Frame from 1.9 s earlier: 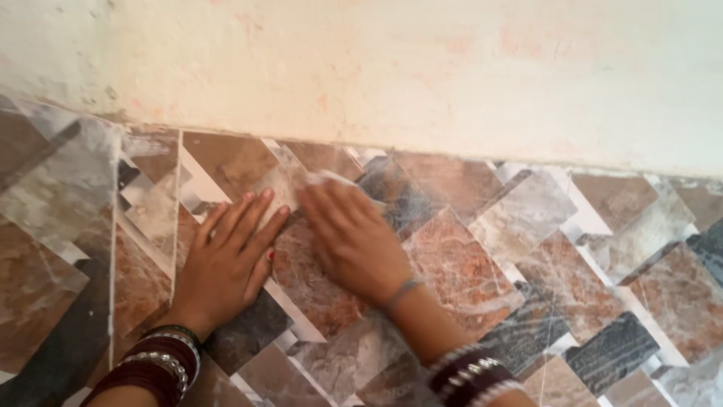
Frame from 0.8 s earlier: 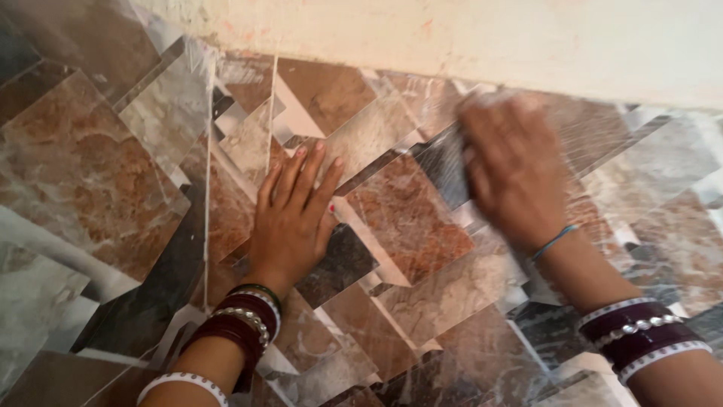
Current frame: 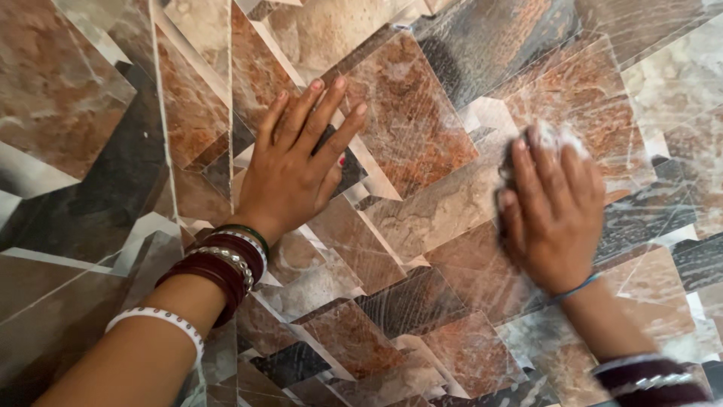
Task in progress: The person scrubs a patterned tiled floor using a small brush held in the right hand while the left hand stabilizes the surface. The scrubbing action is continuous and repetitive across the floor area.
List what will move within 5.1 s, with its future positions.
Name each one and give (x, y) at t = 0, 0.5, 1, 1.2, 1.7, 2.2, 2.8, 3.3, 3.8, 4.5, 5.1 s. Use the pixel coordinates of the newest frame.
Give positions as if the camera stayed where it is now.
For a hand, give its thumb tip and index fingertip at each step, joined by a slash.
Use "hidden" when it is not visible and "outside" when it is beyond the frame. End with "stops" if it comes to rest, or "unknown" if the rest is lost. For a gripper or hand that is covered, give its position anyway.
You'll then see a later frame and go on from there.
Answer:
small soapy scrubber: (549, 145) (437, 264) (463, 358) (483, 358) (535, 274) (647, 212) (518, 393) (671, 288) (600, 247) (505, 332) (479, 395)
left hand: (337, 157)/(362, 108) (330, 158)/(354, 117) (335, 179)/(359, 136) (343, 179)/(363, 135) (489, 215)/(522, 173) (512, 223)/(550, 182) (506, 224)/(549, 182) (508, 227)/(554, 189) (506, 226)/(542, 189) (478, 270)/(516, 232) (405, 235)/(430, 194)
right hand: (508, 191)/(519, 153) (439, 285)/(420, 268) (472, 384)/(453, 373) (498, 398)/(473, 390) (527, 322)/(510, 298) (618, 246)/(609, 212) outside/(508, 398) (631, 314)/(635, 284) (587, 281)/(574, 261) (534, 366)/(507, 343) outside/(475, 404)

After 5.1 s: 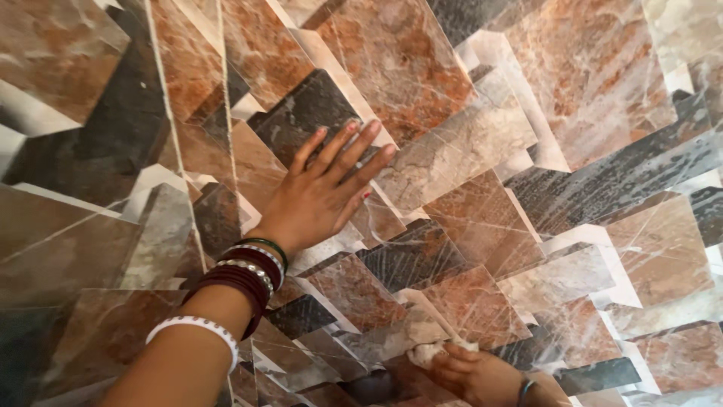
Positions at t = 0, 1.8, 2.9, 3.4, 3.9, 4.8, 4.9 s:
small soapy scrubber: (435, 354) (482, 157) (673, 14) (456, 203) (408, 278) (327, 229) (339, 221)
left hand: (367, 192)/(390, 151) (331, 146)/(351, 99) (340, 155)/(363, 95) (336, 156)/(360, 105) (331, 153)/(355, 103) (364, 67)/(383, 27) outside
right hand: (453, 379)/(430, 361) (490, 189)/(468, 169) (610, 85)/(635, 31) (473, 225)/(455, 213) (421, 299)/(390, 279) (354, 257)/(328, 237) (316, 164)/(308, 139)

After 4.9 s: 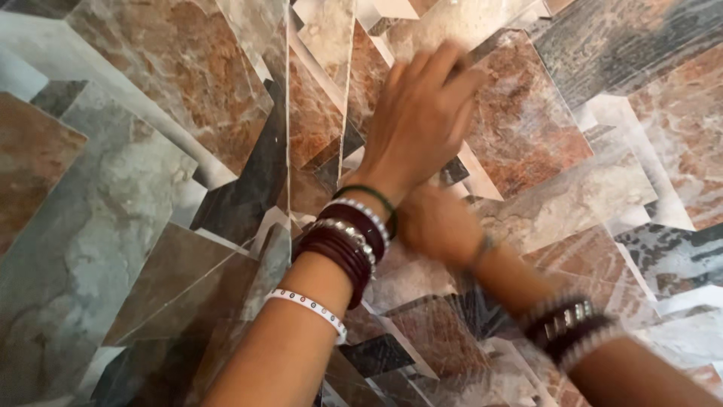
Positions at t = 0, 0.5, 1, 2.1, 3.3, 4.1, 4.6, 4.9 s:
small soapy scrubber: (401, 273) (465, 238) (533, 200) outside outside outside outside outside
left hand: (470, 94)/(486, 73) (532, 133)/(559, 83) (548, 159)/(569, 112) outside outside outside outside outside
right hand: (393, 222)/(386, 199) (345, 353)/(333, 330) (529, 258)/(513, 231) (722, 246)/outside outside outside outside (722, 263)/outside

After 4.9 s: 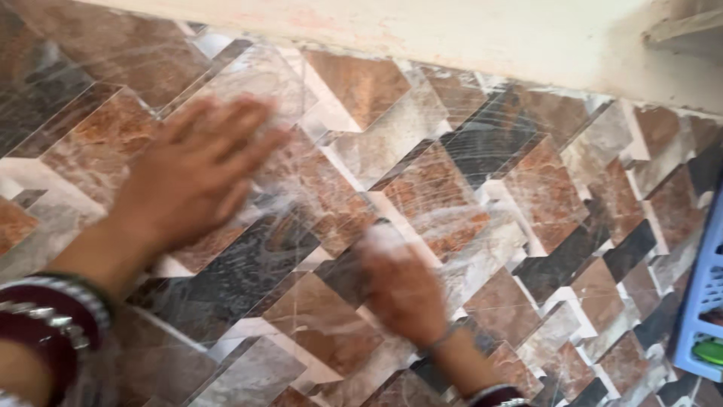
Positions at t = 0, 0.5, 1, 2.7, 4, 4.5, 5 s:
small soapy scrubber: (382, 242) (421, 269) (556, 326) outside (353, 282) outside outside
left hand: (260, 175)/(286, 123) (222, 185)/(240, 136) (287, 313)/(313, 263) (293, 341)/(309, 304) (262, 384)/(273, 337) outside/(197, 393) outside/(202, 393)
right hand: (372, 285)/(368, 245) (403, 296)/(412, 266) (528, 336)/(545, 315) outside (352, 321)/(335, 301) outside outside

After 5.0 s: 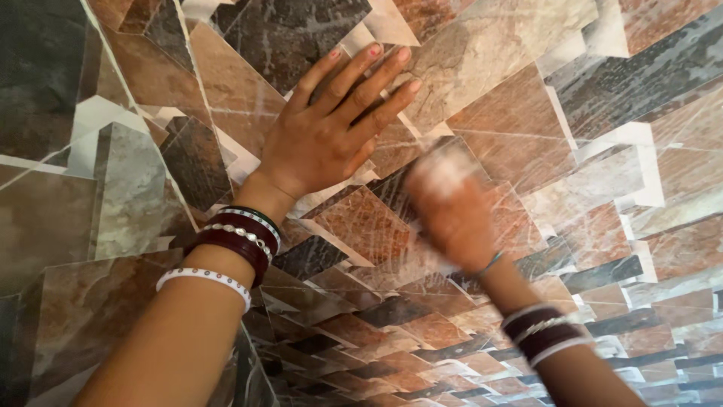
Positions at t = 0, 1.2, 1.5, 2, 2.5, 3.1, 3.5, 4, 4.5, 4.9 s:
small soapy scrubber: (443, 172) (570, 7) outside outside outside outside hidden hidden hidden hidden
left hand: (372, 128)/(408, 90) outside unknown
right hand: (427, 205)/(417, 178) (528, 63)/(565, 3) outside outside outside outside unknown

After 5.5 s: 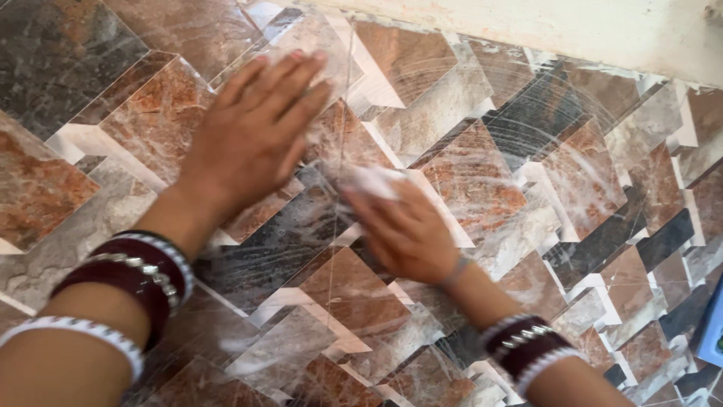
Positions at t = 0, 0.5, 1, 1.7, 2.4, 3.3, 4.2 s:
small soapy scrubber: (373, 185) (491, 78) (539, 167) (456, 216) (242, 295) (116, 223) (14, 188)
left hand: (308, 129)/(327, 77) (282, 132)/(295, 81) (222, 156)/(231, 98) (174, 176)/(189, 123) (26, 171)/(35, 118) (20, 170)/(14, 110) (18, 97)/(41, 121)
right hand: (373, 216)/(363, 181) (457, 118)/(469, 69) (511, 194)/(520, 154) (434, 245)/(432, 201) (246, 312)/(221, 287) (128, 258)/(104, 216) (66, 246)/(60, 234)

